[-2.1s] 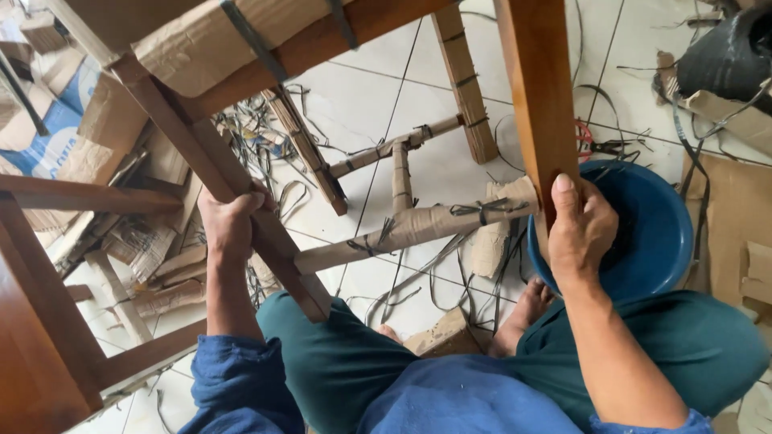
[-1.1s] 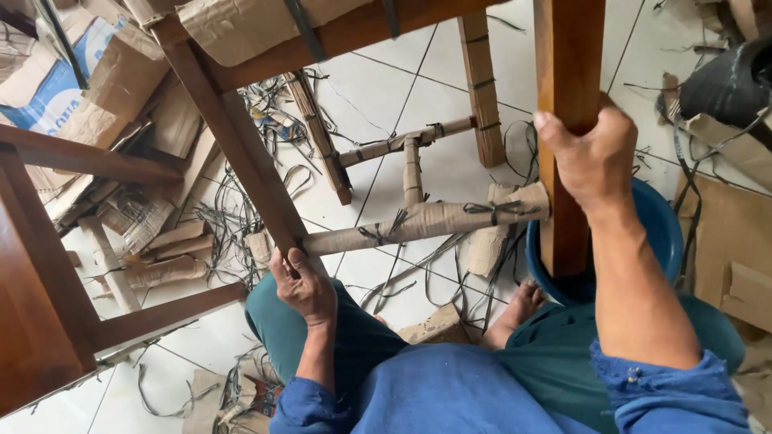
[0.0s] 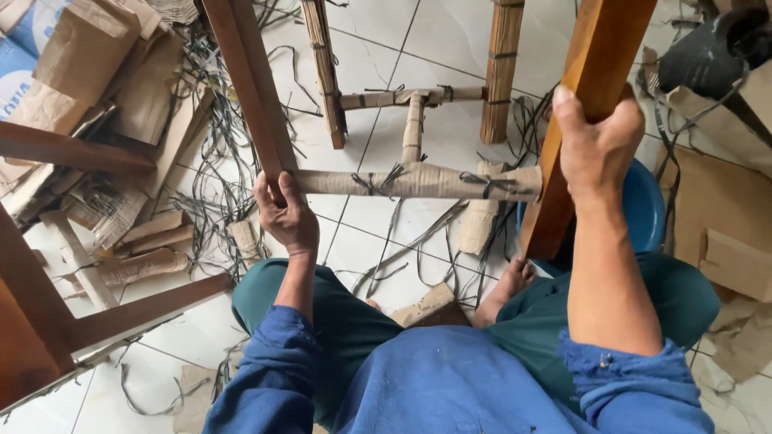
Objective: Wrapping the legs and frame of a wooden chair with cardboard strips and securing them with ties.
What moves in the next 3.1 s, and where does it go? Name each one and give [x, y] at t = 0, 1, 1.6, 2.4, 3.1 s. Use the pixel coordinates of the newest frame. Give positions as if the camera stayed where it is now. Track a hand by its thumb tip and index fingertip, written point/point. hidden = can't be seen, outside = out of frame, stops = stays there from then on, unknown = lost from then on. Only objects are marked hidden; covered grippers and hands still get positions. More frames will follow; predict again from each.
wooden chair partly wrapped in cardboard: [413, 180] [430, 181] [421, 179] [426, 147] [452, 159]
left hand: [283, 180]/[270, 172] [306, 212]/[300, 197] [319, 225]/[283, 218] [260, 320]/[241, 328] [284, 311]/[285, 315]
right hand: [562, 97]/[575, 115] [598, 194]/[574, 179] [577, 193]/[555, 170] [560, 179]/[549, 172] [572, 192]/[553, 177]

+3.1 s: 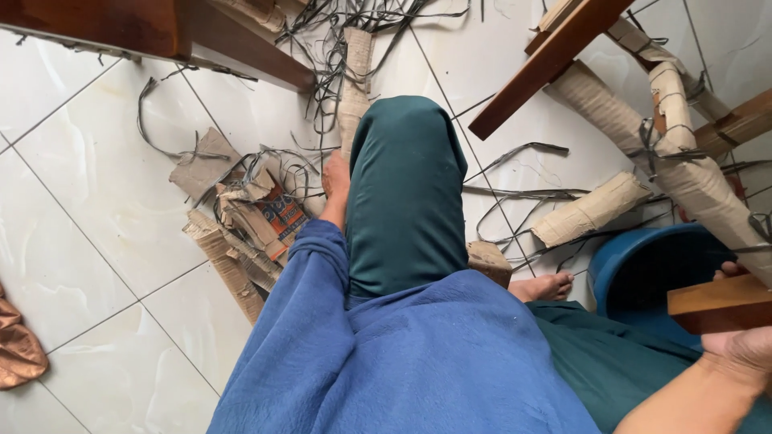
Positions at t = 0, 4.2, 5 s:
wooden chair partly wrapped in cardboard: [675, 163] [669, 173] outside
long creased cardboard strip: hidden [318, 128] outside
left hand: [347, 157]/[342, 160] [302, 186]/[293, 191] outside
right hand: outside/[754, 261] outside outside

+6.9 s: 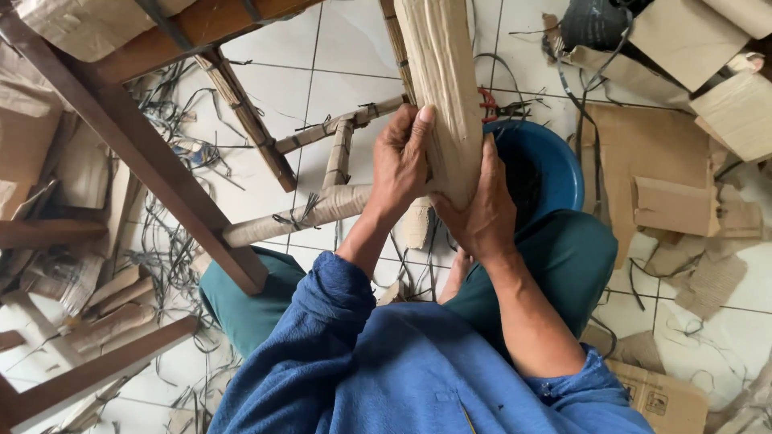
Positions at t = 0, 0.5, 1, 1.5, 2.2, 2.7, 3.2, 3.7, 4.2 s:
wooden chair partly wrapped in cardboard: [335, 201] [347, 202] [348, 201] [339, 210] [333, 218] [334, 216] [332, 216] [323, 216] [325, 217]
long creased cardboard strip: [442, 87] [454, 76] [464, 84] [474, 96] [457, 102] [453, 111] stops
left hand: [424, 111]/[429, 134] [435, 100]/[442, 120] [211, 176]/[135, 184] [205, 197]/[208, 206] [190, 195]/[184, 201] [191, 200]/[182, 205] [196, 198]/[190, 209] [193, 197]/[186, 207] [189, 195]/[185, 208]
right hand: [432, 196]/[490, 135] [448, 178]/[501, 123] [450, 180]/[488, 145] [451, 187]/[481, 179] [437, 204]/[500, 158] [438, 201]/[488, 156] [436, 199]/[488, 155] [429, 202]/[478, 158] [430, 201]/[480, 159]

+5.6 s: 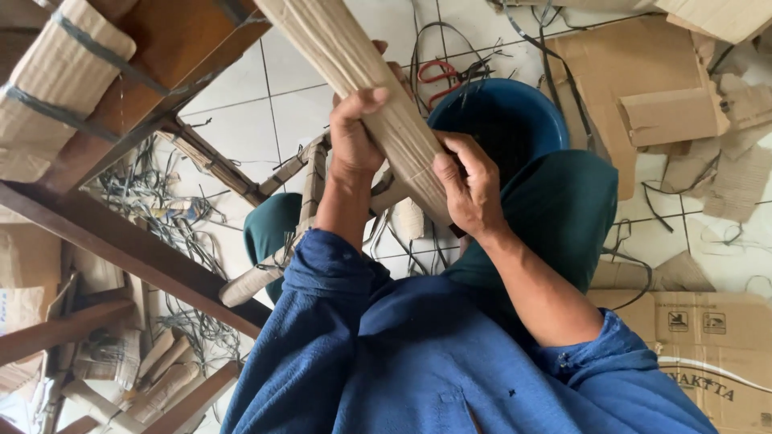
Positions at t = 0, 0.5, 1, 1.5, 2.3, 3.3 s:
long creased cardboard strip: [368, 96] [369, 99] [390, 93] [381, 77] [404, 85] [400, 81]
left hand: [382, 95]/[380, 46] [375, 91]/[376, 48] [375, 82]/[354, 45] [373, 70]/[343, 53] [356, 213]/[322, 184] [174, 278]/[199, 280]
right hand: [443, 155]/[433, 136] [440, 138]/[440, 155] [423, 135]/[417, 141] [406, 151]/[406, 133] [418, 143]/[424, 141] [423, 128]/[411, 127]

